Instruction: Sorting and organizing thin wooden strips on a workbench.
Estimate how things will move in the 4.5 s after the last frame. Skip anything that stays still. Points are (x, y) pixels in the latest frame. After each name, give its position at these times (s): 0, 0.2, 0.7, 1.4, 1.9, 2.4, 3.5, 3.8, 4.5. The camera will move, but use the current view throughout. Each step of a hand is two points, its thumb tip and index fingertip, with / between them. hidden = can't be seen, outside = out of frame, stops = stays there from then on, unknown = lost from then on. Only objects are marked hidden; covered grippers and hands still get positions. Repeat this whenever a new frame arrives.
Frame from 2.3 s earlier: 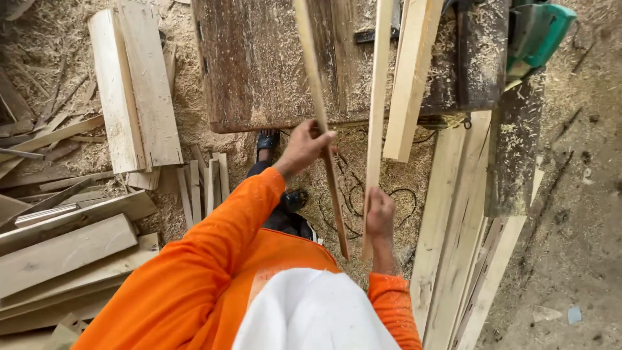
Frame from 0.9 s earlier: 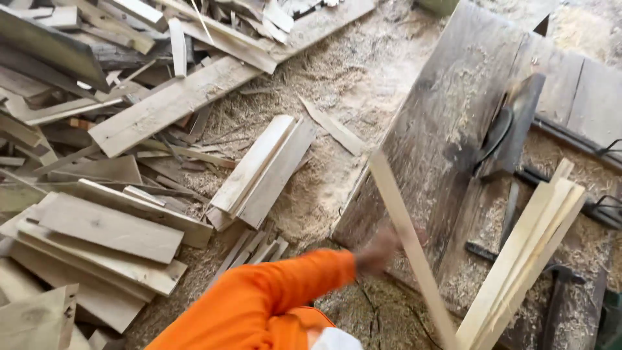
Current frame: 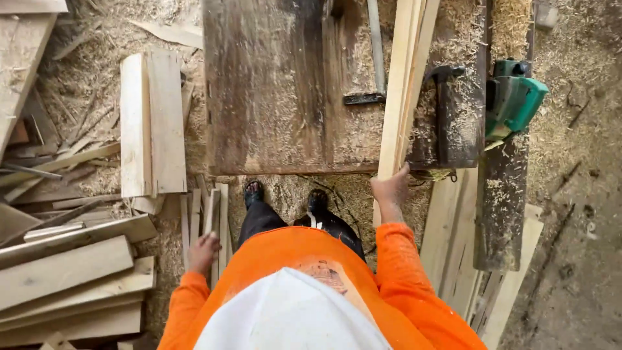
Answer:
thin wooden strip: (211, 222) (209, 244) (209, 244) (209, 244) (209, 244) (209, 244) hidden hidden hidden
pale wooden strip: (395, 107) (424, 113) (430, 92) (420, 92) stops
bundle of wooden strips: (196, 216) (196, 216) (196, 216) (196, 216) (196, 216) (196, 216) (219, 232) (217, 255) (158, 325)
left hand: (216, 229)/(218, 230) (227, 228)/(226, 225) (242, 266)/(245, 269) (270, 290)/(273, 291) (242, 317)/(245, 320) (233, 316)/(242, 317) (219, 234)/(233, 223) (230, 241)/(244, 231) (212, 299)/(224, 278)
right hand: (375, 178)/(410, 162) (395, 183)/(395, 171) (406, 184)/(422, 174) (339, 158)/(343, 139) (238, 246)/(233, 228) (206, 242)/(206, 225) (225, 207)/(225, 201) (227, 224)/(231, 217) (212, 309)/(214, 278)

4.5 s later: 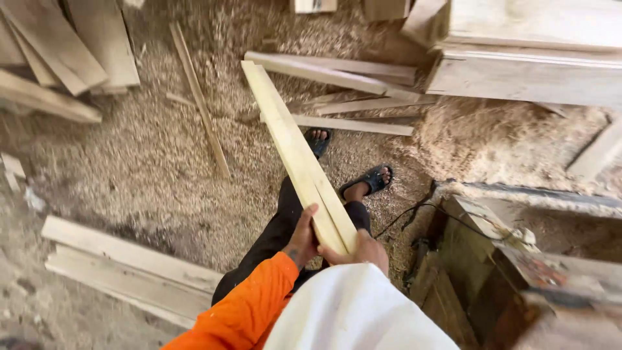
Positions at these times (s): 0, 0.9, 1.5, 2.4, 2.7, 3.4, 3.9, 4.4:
bundle of wooden strips: (299, 160) outside outside outside stops
left hand: (312, 206)/(330, 205) outside outside outside outside outside outside outside
right hand: (320, 251)/(356, 245) outside outside outside outside outside outside outside

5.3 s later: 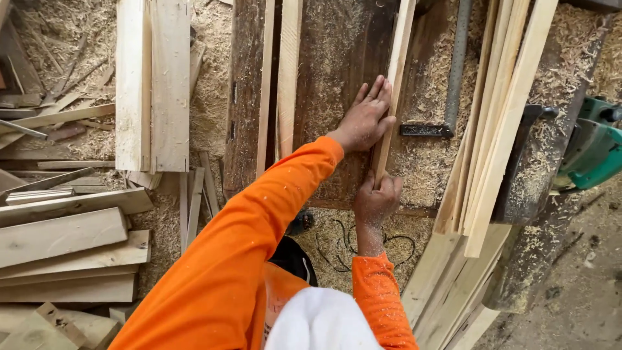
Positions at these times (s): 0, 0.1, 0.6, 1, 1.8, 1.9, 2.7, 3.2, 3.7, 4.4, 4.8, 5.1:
thin wooden strip: (395, 83) (396, 75) (404, 38) (404, 33) outside (559, 304) (374, 158) (383, 136) (388, 110) (395, 85) (400, 60) (405, 35)
left hand: (393, 118)/(388, 83) (394, 108)/(388, 75) (404, 63)/(398, 29) (404, 75)/(399, 41) outside outside/(594, 324) (375, 173)/(371, 142) (384, 143)/(382, 115) (391, 104)/(389, 76) (404, 49)/(401, 21) (402, 90)/(395, 57) (407, 68)/(400, 34)
right hand: (373, 173)/(379, 172) (374, 165)/(381, 164) (384, 120)/(390, 123) (382, 134)/(387, 141) outside/(426, 323) outside/(409, 322) (353, 267)/(363, 263) (357, 233)/(360, 238) (367, 199)/(367, 207) (378, 137)/(397, 132) (374, 118)/(397, 118) (376, 96)/(403, 94)

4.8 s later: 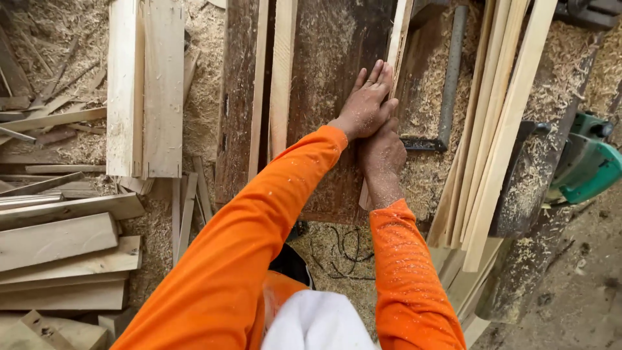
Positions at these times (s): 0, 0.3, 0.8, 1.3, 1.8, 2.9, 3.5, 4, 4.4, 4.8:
thin wooden strip: (394, 68) (402, 47) (416, 18) (387, 122) (432, 162) (479, 155) stops
thin wooden strip: hidden hidden hidden hidden hidden hidden (287, 89) (333, 159) (342, 210) (349, 235)
thin wooden offcut: hidden hidden hidden hidden (345, 224) (391, 250) hidden hidden hidden hidden
left hand: (394, 98)/(388, 65) (400, 76)/(394, 41) (407, 39)/(395, 8) (370, 202)/(359, 180) (351, 245)/(350, 229) (412, 312)/(413, 314) (88, 303)/(95, 301) (173, 229)/(176, 219) (245, 253)/(249, 239) (309, 258)/(310, 241)
right hand: (366, 126)/(389, 127) (368, 104)/(396, 102) (373, 56)/(385, 29) (364, 229)/(368, 231) (419, 308)/(397, 311) (395, 335)/(393, 310) (265, 186)/(300, 163) (329, 216)/(323, 203) (335, 285)/(365, 258) (343, 318)/(360, 299)

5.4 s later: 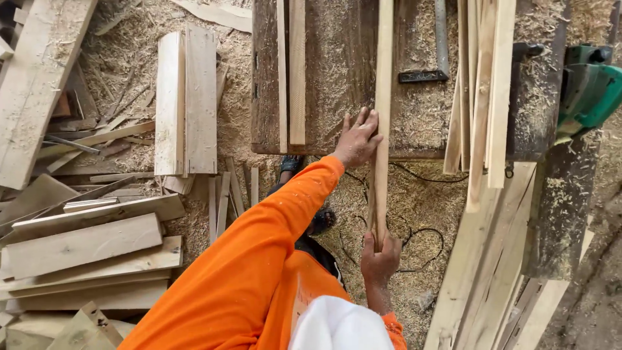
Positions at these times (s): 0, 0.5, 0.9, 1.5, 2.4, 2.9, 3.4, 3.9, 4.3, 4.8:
thin wooden strip: (383, 122) (380, 108) (381, 90) (384, 46) (384, 12) outside outside (385, 136) (579, 267) (372, 136)
left hand: (379, 133)/(372, 109) (377, 106)/(373, 86) (379, 81)/(375, 62) (383, 33)/(377, 14) (383, 48)/(375, 23) (385, 16)/outside (384, 5)/outside (374, 182)/(401, 173) outside (373, 120)/(368, 119)
right hand: (368, 233)/(383, 229) (364, 203)/(381, 201) (366, 179)/(382, 177) (371, 130)/(385, 130) (371, 91)/(385, 91) (371, 61)/(388, 60) (372, 54)/(391, 56) (377, 269)/(383, 267) (451, 288)/(461, 268) (371, 261)/(377, 257)

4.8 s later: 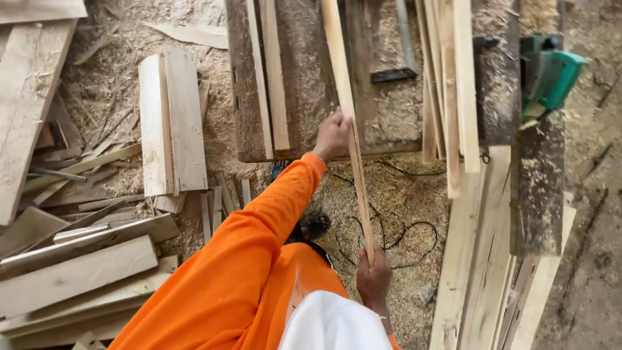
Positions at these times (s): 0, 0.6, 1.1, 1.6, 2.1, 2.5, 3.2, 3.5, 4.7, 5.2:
thin wooden strip: (351, 131) (355, 102) (355, 83) (352, 52) (355, 34) (353, 22) outside (353, 38) (351, 140) (349, 137)
left hand: (351, 117)/(346, 117) (356, 102)/(348, 85) (354, 77)/(346, 59) (350, 29)/(342, 12) (356, 53)/(344, 30) (356, 43)/(344, 19) (355, 11)/outside (347, 63)/(345, 67) (351, 141)/(358, 143) (345, 107)/(340, 118)
right hand: (363, 250)/(369, 246) (357, 199)/(364, 202) (356, 173)/(363, 172) (352, 126)/(358, 128) (352, 103)/(366, 96) (351, 85)/(365, 81) (348, 55)/(361, 49) (357, 106)/(365, 106) (389, 184)/(390, 184) (352, 230)/(369, 220)

